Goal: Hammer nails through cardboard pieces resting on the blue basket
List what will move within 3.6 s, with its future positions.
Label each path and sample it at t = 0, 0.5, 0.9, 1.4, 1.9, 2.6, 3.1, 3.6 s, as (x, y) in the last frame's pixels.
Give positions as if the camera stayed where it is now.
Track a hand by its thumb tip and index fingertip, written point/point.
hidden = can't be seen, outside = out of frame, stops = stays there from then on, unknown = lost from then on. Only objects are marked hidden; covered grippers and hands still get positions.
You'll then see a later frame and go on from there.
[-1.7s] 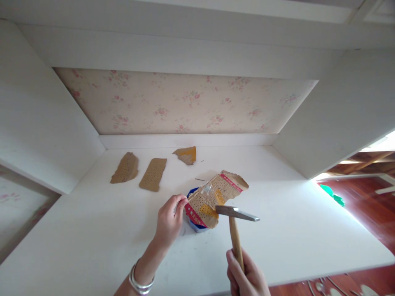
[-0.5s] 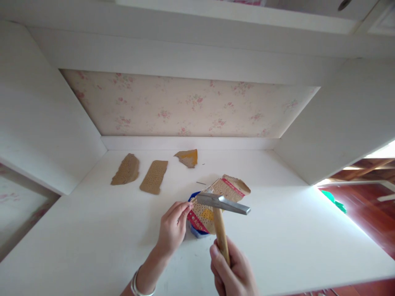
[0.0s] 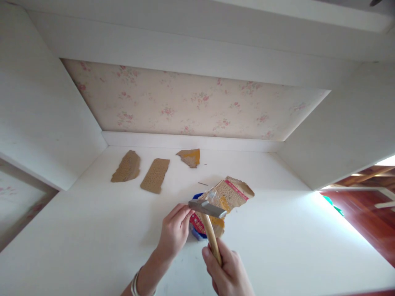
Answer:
left hand: (190, 212)/(197, 211) (190, 211)/(197, 211) (190, 212)/(197, 212) (191, 214)/(197, 206) (192, 216)/(198, 208) (193, 217)/(191, 200) stops

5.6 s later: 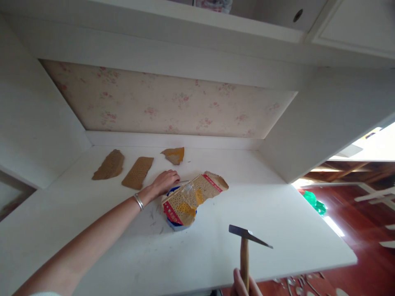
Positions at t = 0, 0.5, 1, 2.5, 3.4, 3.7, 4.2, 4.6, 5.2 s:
hammer with wooden handle: hidden hidden (217, 218) (225, 235) (243, 242) (244, 242) (248, 246) (248, 241) (250, 241)
large perforated cardboard with red stripes: (194, 195) (194, 195) (190, 197) (186, 211) (191, 211) stops
small metal nail: (182, 182) (182, 182) (182, 182) (182, 182) (182, 182) (182, 182) (178, 174) (176, 168) (113, 197)
left hand: (179, 182)/(178, 185) (174, 182)/(178, 182) (159, 212)/(165, 202) (154, 207)/(157, 201) (149, 193)/(149, 190) (170, 176)/(168, 182) (187, 192)/(183, 190) (174, 172)/(172, 176) (116, 204)/(119, 200)

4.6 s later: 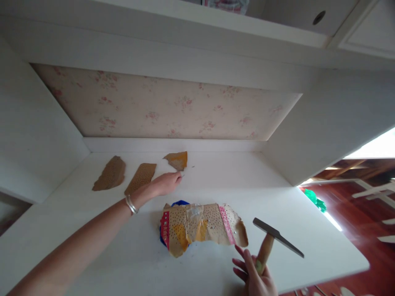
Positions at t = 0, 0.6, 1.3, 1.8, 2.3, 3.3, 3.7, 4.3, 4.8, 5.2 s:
hammer with wooden handle: (264, 255) (266, 255) (274, 276) (265, 253) (264, 249) (260, 256) (259, 254) (257, 252) (252, 250) (252, 249)
small metal nail: (182, 176) (118, 212) (130, 242) (140, 234) (160, 235) (161, 234) (160, 226) (161, 220) (159, 226) (158, 226)
left hand: (180, 180)/(178, 183) (122, 220)/(124, 214) (126, 245)/(128, 239) (136, 227)/(139, 231) (158, 232)/(157, 232) (157, 236)/(160, 237) (158, 227)/(161, 227) (159, 225)/(162, 222) (156, 219)/(160, 220) (155, 221)/(159, 220)
right hand: (245, 249)/(248, 255) (247, 247)/(246, 256) (253, 263)/(253, 275) (251, 242)/(250, 255) (250, 241)/(251, 253) (245, 245)/(248, 255) (244, 244)/(247, 256) (241, 241)/(245, 252) (234, 238)/(242, 246) (234, 240)/(241, 245)

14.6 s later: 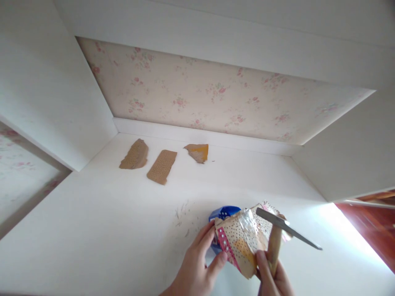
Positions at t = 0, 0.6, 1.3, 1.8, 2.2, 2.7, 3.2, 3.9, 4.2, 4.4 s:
hammer with wooden handle: (274, 247) (261, 236) (298, 268) outside (312, 260) stops
large perforated cardboard with red stripes: (248, 236) (231, 214) (227, 212) (212, 210) (213, 210) (214, 212) (209, 212) (212, 179) (189, 156) (186, 154)
blue plastic basket: (224, 229) (218, 226) (218, 226) (218, 226) (218, 226) (218, 226) (218, 226) (218, 226) (218, 226) (207, 219)
left hand: (223, 255)/(220, 225) (205, 225)/(203, 219) (192, 213)/(195, 215) (177, 208)/(178, 202) (170, 211)/(169, 204) (190, 221)/(182, 207) (186, 218)/(179, 207) (175, 189)/(173, 180) (161, 172)/(155, 167) (161, 168)/(156, 164)
right hand: (257, 249)/(253, 251) (240, 230)/(236, 229) (263, 251)/(252, 242) (287, 239)/(284, 251) (269, 227)/(268, 233) (269, 215)/(264, 210) (260, 225)/(252, 220) (273, 194)/(259, 193) (224, 198)/(225, 186) (216, 209)/(208, 199)

